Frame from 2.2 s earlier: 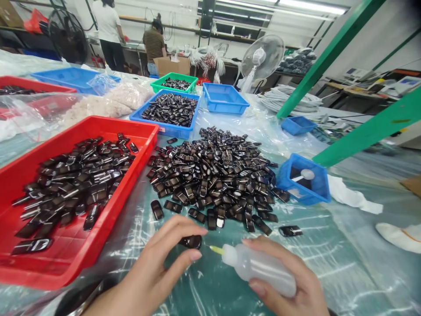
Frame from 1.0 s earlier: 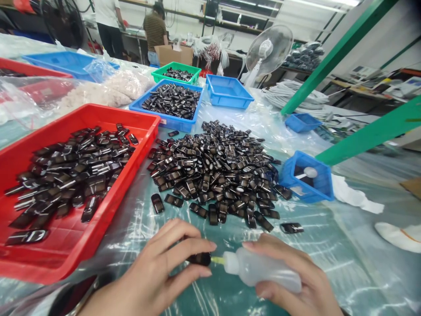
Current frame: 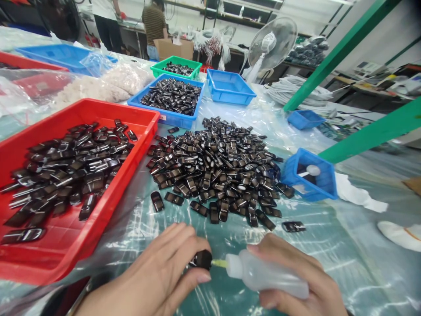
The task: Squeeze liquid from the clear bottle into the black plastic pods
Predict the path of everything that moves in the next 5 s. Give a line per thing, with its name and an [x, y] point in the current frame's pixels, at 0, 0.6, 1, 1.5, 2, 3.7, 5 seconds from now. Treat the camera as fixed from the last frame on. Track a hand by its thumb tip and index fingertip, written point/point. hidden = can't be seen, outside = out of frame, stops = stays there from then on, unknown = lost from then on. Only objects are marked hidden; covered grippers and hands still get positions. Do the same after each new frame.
clear squeeze bottle with yellow nozzle: [266, 273] [264, 271] [259, 238] [246, 228] [246, 228] [246, 228] [259, 269]
black plastic pod: [201, 260] [200, 259] [192, 238] [190, 234] [195, 251] hidden hidden
black plastic pod: [157, 201] [157, 201] [157, 201] [157, 201] [157, 201] hidden [192, 235]
left hand: [207, 271]/[211, 257] [207, 268]/[210, 256] [195, 245]/[204, 235] [190, 240]/[199, 238] [199, 261]/[206, 252] [165, 201]/[163, 186] [189, 244]/[208, 225]
right hand: [252, 291]/[247, 250] [253, 287]/[245, 251] [256, 244]/[248, 224] [235, 266]/[225, 261] [212, 269]/[208, 280] unknown

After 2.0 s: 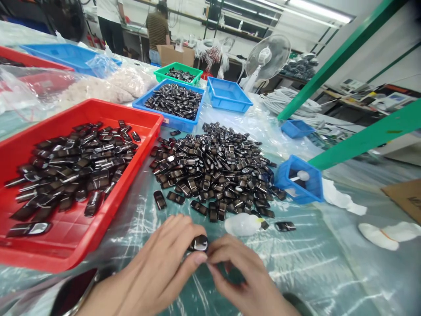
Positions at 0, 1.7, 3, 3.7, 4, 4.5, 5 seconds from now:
clear squeeze bottle with yellow nozzle: [243, 225] [243, 225] [256, 260] [261, 260] [263, 259] [261, 259] [259, 258]
black plastic pod: [160, 200] hidden [195, 230] [200, 248] [202, 253] [202, 256] [200, 251]
left hand: [202, 253]/[208, 245] [168, 199]/[166, 185] [193, 238]/[210, 221] [203, 252]/[213, 239] [204, 260]/[216, 242] [208, 262]/[214, 245] [203, 263]/[212, 237]

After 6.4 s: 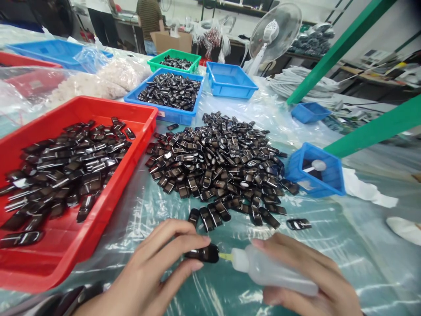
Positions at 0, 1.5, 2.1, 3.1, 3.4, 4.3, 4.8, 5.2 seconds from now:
clear squeeze bottle with yellow nozzle: [273, 270] [264, 222] [264, 222] [250, 218] [252, 222] [271, 267] [272, 271] [273, 275]
black plastic pod: [203, 254] [186, 232] [190, 246] hidden hidden hidden hidden hidden
black plastic pod: hidden hidden hidden [185, 213] [188, 229] [190, 243] [198, 258] [199, 268]
left hand: [194, 256]/[209, 245] [182, 241]/[193, 223] [187, 251]/[205, 238] [185, 216]/[193, 210] [192, 229]/[192, 236] [190, 253]/[201, 229] [201, 273]/[209, 246] [211, 285]/[211, 257]
right hand: [262, 290]/[252, 243] [214, 230]/[210, 235] [208, 240]/[203, 235] [246, 224]/[244, 209] [246, 230]/[246, 211] [261, 281]/[259, 242] unknown

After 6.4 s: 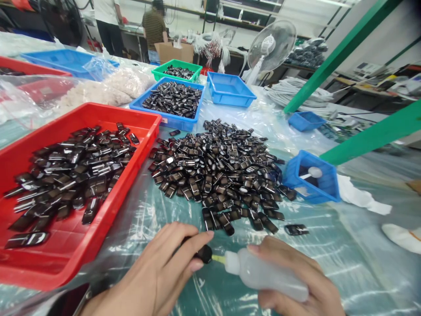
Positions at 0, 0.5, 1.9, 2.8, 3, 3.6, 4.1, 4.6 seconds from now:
clear squeeze bottle with yellow nozzle: [266, 273] [271, 276] [268, 268] [251, 230] stops
black plastic pod: [201, 253] [203, 259] [200, 255] [196, 247] [198, 254] [203, 271] [212, 283] hidden
left hand: [196, 261]/[212, 236] [198, 269]/[213, 242] [197, 262]/[211, 240] [194, 252]/[208, 235] [197, 262]/[211, 243] [205, 284]/[216, 258] [213, 299]/[222, 270] [143, 198]/[143, 170]
right hand: [260, 292]/[249, 253] [260, 299]/[253, 254] [264, 279]/[254, 242] [211, 295]/[198, 284] [226, 271]/[218, 277] [221, 265]/[219, 273] [218, 270]/[214, 266] [212, 296]/[204, 295]

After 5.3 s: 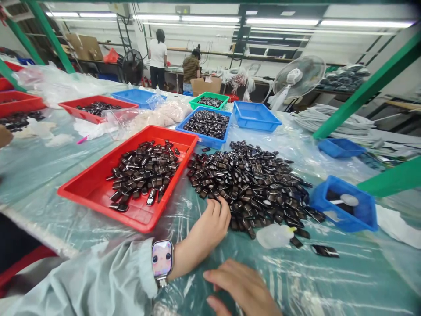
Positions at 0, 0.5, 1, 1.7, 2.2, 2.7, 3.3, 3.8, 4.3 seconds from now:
right hand: [210, 292]/[205, 282] outside/[161, 276] [167, 299]/[169, 264] [168, 277]/[173, 253] [168, 275]/[172, 254] [174, 267]/[169, 277] [170, 274]/[168, 263] [169, 270]/[161, 268] [164, 276]/[163, 249]

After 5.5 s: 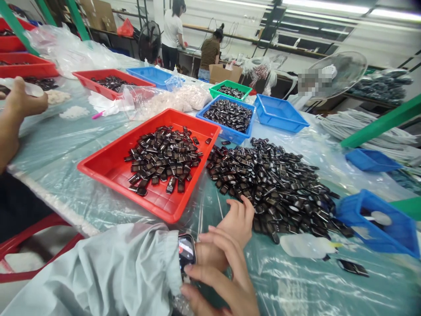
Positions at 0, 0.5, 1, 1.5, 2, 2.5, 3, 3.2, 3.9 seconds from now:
clear squeeze bottle with yellow nozzle: [305, 246] [305, 246] [305, 246] [305, 246] [316, 254] [304, 243] [321, 245] [321, 248] [349, 285]
black plastic pod: hidden hidden hidden hidden [252, 207] [251, 215] [255, 220] [253, 243] [263, 233]
right hand: [188, 277]/[188, 274] [174, 302]/[176, 254] [177, 295]/[164, 248] [348, 284]/[416, 275] [306, 254]/[301, 241] [296, 245]/[297, 226] [312, 246]/[312, 228] [313, 250]/[313, 229] [342, 288]/[326, 256]

